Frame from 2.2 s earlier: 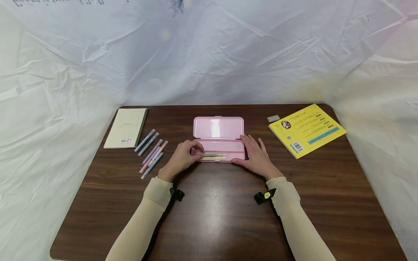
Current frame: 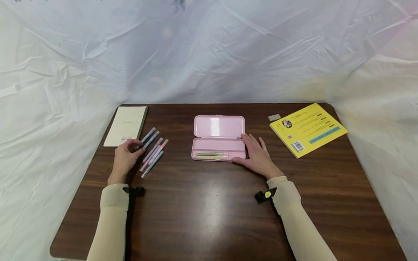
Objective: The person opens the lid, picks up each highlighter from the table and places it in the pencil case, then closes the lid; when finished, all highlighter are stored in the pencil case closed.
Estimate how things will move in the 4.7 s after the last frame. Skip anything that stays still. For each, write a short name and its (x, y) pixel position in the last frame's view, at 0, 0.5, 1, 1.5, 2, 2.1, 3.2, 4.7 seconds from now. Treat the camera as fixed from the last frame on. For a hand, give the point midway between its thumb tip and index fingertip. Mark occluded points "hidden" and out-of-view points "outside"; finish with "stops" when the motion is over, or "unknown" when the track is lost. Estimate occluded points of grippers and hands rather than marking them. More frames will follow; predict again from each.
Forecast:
light blue highlighter: (150, 142) (149, 142) (150, 142) (150, 140) (150, 139) (152, 138) (182, 142) (207, 151)
left hand: (141, 147) (142, 147) (143, 146) (142, 145) (142, 143) (144, 142) (179, 143) (203, 152)

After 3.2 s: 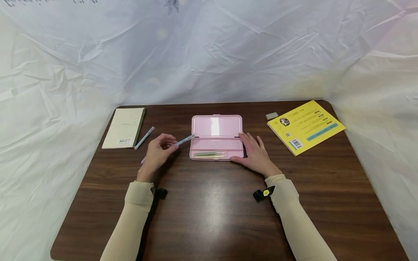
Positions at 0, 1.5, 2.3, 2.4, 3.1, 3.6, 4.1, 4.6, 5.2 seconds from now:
light blue highlighter: (180, 142) (205, 151) stops
left hand: (176, 143) (201, 152) (202, 152) (201, 151) (151, 134) (141, 139) stops

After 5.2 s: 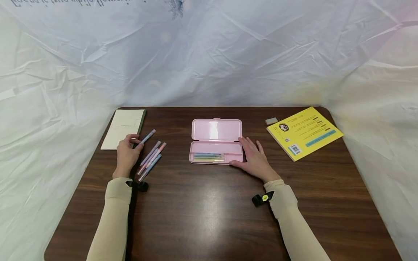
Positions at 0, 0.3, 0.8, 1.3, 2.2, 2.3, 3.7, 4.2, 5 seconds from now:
periwinkle highlighter: (144, 140) (144, 139) (148, 136) (159, 137) (182, 140) (187, 141) (209, 148) stops
left hand: (139, 140) (139, 139) (143, 136) (154, 137) (180, 139) (184, 140) (207, 146) (206, 146) (172, 144)

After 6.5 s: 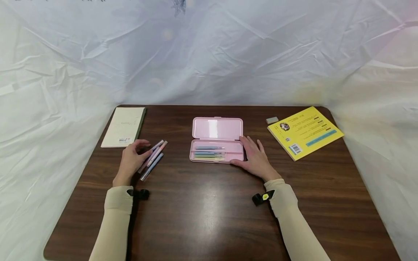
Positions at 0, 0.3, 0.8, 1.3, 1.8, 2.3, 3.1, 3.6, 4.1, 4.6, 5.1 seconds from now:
purple highlighter: (152, 150) (152, 149) (152, 148) (153, 146) (168, 142) (190, 140) (210, 141) stops
left hand: (149, 148) (149, 148) (149, 147) (151, 145) (166, 141) (189, 139) (212, 142) (213, 143) (214, 144) (206, 144) (173, 150)

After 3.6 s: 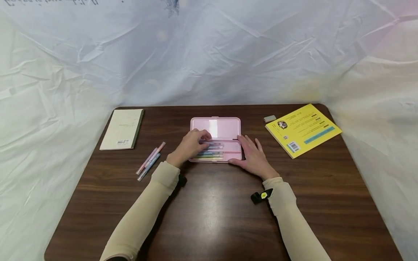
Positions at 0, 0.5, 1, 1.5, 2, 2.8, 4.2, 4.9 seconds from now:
sky blue highlighter: (149, 167) (149, 167) (149, 167) (149, 167) (149, 167) (151, 168) (152, 164) (162, 153)
left hand: (211, 143) (212, 144) (204, 144) (171, 150) (147, 167) (146, 174) (145, 166) (157, 153)

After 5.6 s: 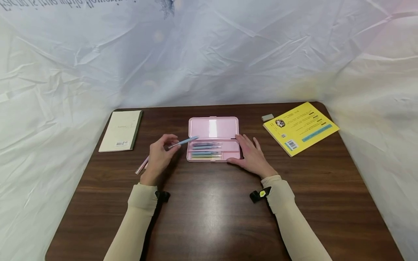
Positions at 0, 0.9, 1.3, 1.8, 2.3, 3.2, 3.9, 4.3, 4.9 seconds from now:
sky blue highlighter: (182, 143) (209, 140) (214, 144) stops
lilac pink highlighter: (145, 162) (145, 162) (145, 162) (145, 162) (145, 162) (145, 162) (146, 159) (145, 156) (148, 147)
left hand: (178, 142) (206, 140) (212, 141) (212, 143) (195, 142) (142, 159) (141, 161) (142, 155) (147, 147)

